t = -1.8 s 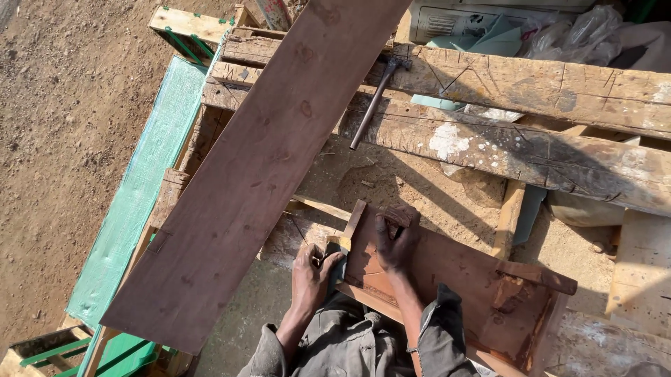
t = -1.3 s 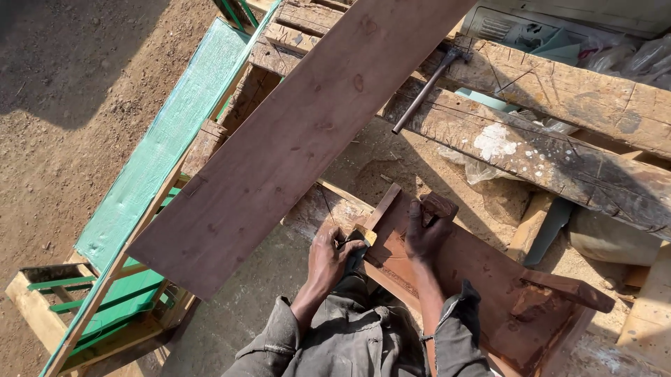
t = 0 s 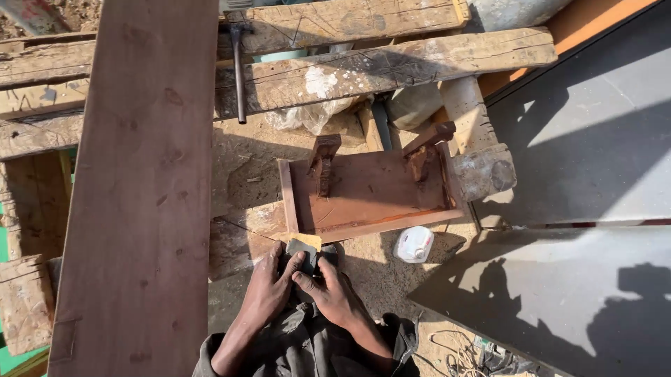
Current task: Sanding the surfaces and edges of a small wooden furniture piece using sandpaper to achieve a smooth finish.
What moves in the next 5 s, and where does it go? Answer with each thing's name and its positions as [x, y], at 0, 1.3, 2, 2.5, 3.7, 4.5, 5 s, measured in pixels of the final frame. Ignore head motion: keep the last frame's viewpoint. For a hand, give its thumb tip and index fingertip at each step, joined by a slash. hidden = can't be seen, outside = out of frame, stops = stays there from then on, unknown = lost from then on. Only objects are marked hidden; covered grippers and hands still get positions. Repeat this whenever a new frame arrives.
folded sandpaper: [303, 252] [415, 219] [316, 242] [369, 225] [504, 230] [460, 151] [497, 131]
small wooden shelf with two brackets: [369, 194] [368, 195] [372, 197] [373, 193] [375, 191] [390, 186] [428, 173]
left hand: [301, 252]/[289, 266] [324, 194]/[315, 181] [316, 195]/[312, 182] [321, 191]/[316, 181] [325, 192]/[320, 176] [430, 193]/[417, 171] [470, 146]/[457, 119]
right hand: [300, 279]/[319, 258] [413, 241]/[413, 222] [322, 261]/[315, 258] [383, 248]/[365, 229] [507, 235]/[518, 221] [455, 140]/[461, 141] [502, 129]/[498, 124]

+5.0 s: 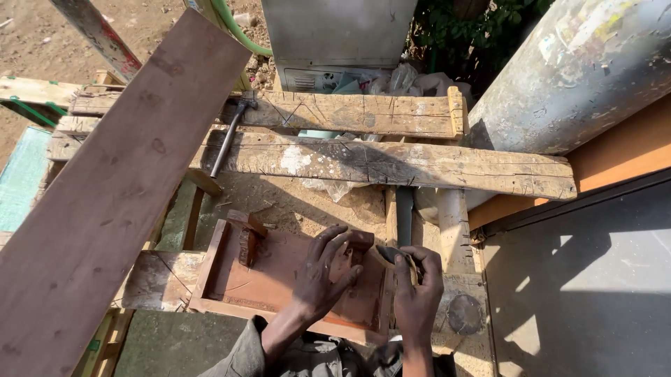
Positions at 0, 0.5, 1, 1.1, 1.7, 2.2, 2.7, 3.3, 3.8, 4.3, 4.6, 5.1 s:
folded sandpaper: [396, 259] [392, 265] [388, 270] [381, 266] [319, 261] [269, 234] [255, 228] [254, 234] [253, 240] stops
small wooden shelf with two brackets: [294, 278] [256, 259] [250, 251] [242, 256] [247, 267] [224, 251] [279, 251] [291, 253] [293, 258] stops
left hand: [359, 265]/[351, 233] [359, 266]/[372, 259] [328, 246]/[345, 224] [328, 258]/[338, 238] [266, 240]/[266, 235] [212, 212]/[218, 191] [239, 193]/[260, 182] [241, 197]/[260, 198] stops

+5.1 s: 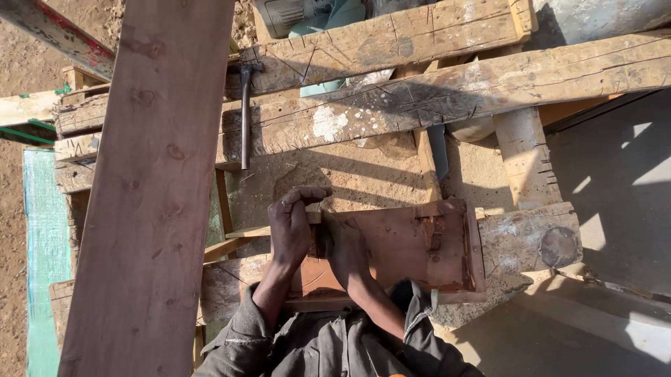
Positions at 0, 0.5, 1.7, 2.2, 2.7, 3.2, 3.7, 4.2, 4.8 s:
folded sandpaper: [324, 237] [325, 235] [321, 257] [323, 259] [332, 275] [440, 321] [467, 367] [456, 345] [376, 301]
small wooden shelf with two brackets: [380, 254] [380, 254] [379, 259] [377, 259] [376, 265] [376, 256] [366, 236] [371, 233] [359, 266]
left hand: [298, 197]/[325, 194] [297, 200]/[323, 189] [302, 201]/[327, 188] [300, 203]/[327, 192] [309, 214]/[303, 188] [320, 260]/[306, 236] [332, 225]/[289, 207] [316, 222]/[293, 209] [289, 281]/[289, 281]
right hand: [324, 231]/[318, 215] [325, 230]/[317, 205] [318, 237]/[311, 258] [322, 242]/[311, 229] [347, 275]/[351, 287] [439, 326]/[440, 300] [470, 372]/[465, 348] [458, 348]/[453, 328] [372, 304]/[378, 279]

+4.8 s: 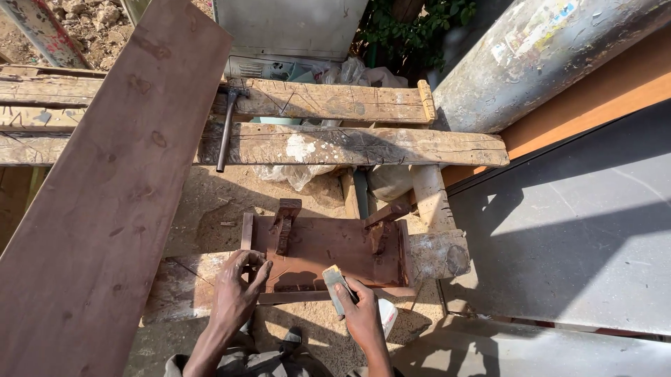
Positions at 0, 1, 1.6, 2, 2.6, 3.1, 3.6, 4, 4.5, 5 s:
folded sandpaper: [338, 288] [296, 290] [302, 289] [313, 293] [306, 293] [297, 280] [246, 251] [272, 234] [285, 231] [278, 235]
small wooden shelf with two brackets: [326, 257] [320, 255] [321, 259] [326, 258] [321, 256] [319, 256] [319, 256] [317, 251] [309, 247] [318, 245]
left hand: [267, 263]/[264, 266] [249, 247]/[245, 255] [253, 237]/[239, 256] [256, 233]/[255, 234] [251, 222]/[252, 217] [284, 273]/[291, 260] [243, 256]/[256, 236] [269, 247]/[276, 235] [295, 278]/[280, 246] [279, 257]/[283, 254]
right hand: [338, 286]/[338, 273] [295, 291]/[309, 279] [303, 290]/[316, 281] [312, 289]/[327, 283] [305, 291]/[319, 282] [299, 288]/[313, 265] [291, 251]/[305, 240] [279, 196]/[270, 191] [278, 198]/[266, 202] [282, 197]/[271, 200]

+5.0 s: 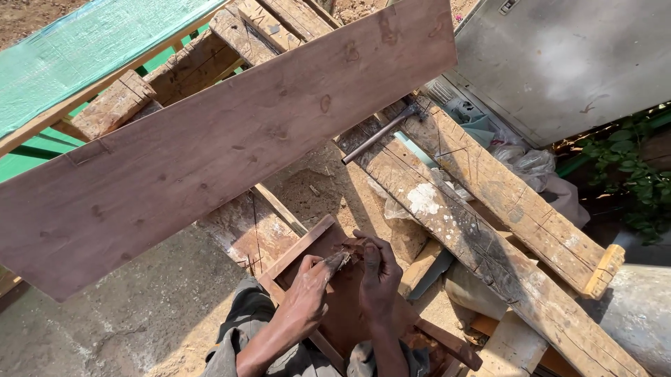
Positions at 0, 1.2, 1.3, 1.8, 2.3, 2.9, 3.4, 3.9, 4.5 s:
folded sandpaper: [338, 261] [333, 258] [331, 256] [335, 247] [362, 254] [354, 244] [356, 247] [383, 250] [388, 283]
small wooden shelf with two brackets: [359, 311] [349, 306] [348, 306] [347, 304] [345, 308] [345, 304] [369, 324] [369, 324] [382, 336]
left hand: [320, 280]/[326, 279] [305, 268]/[316, 289] [311, 262]/[317, 277] [319, 255]/[336, 258] [343, 276]/[346, 269] [332, 249]/[348, 241] [342, 246]/[362, 241] [382, 242]/[401, 236] [396, 237]/[405, 225]
right hand: [370, 246]/[359, 236] [367, 243]/[355, 236] [367, 243]/[355, 238] [364, 242]/[353, 238] [363, 245]/[353, 235] [361, 242]/[351, 236] [375, 249]/[366, 235] [411, 281]/[408, 248] [391, 277]/[395, 262]

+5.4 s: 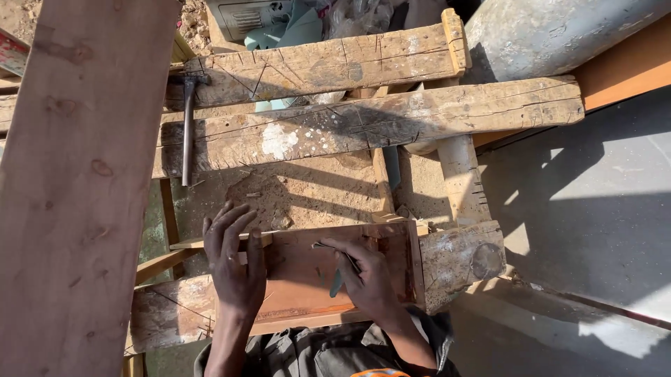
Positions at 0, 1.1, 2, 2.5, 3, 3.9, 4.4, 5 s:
folded sandpaper: [340, 267] [393, 252] [407, 273] [424, 229] [405, 209] [388, 219] [374, 215] [371, 221]
left hand: [254, 230]/[258, 213] [386, 261]/[385, 222] [377, 270]/[369, 217] [400, 256]/[381, 220] [395, 233]/[384, 209] [394, 238]/[371, 218] [398, 239]/[361, 218] [396, 238]/[358, 215]
right hand: [336, 256]/[322, 238] [402, 265]/[395, 247] [407, 263]/[419, 253] [421, 223]/[419, 211] [404, 207]/[394, 202] [404, 222]/[381, 217] [381, 216]/[370, 219] [378, 220]/[368, 220]

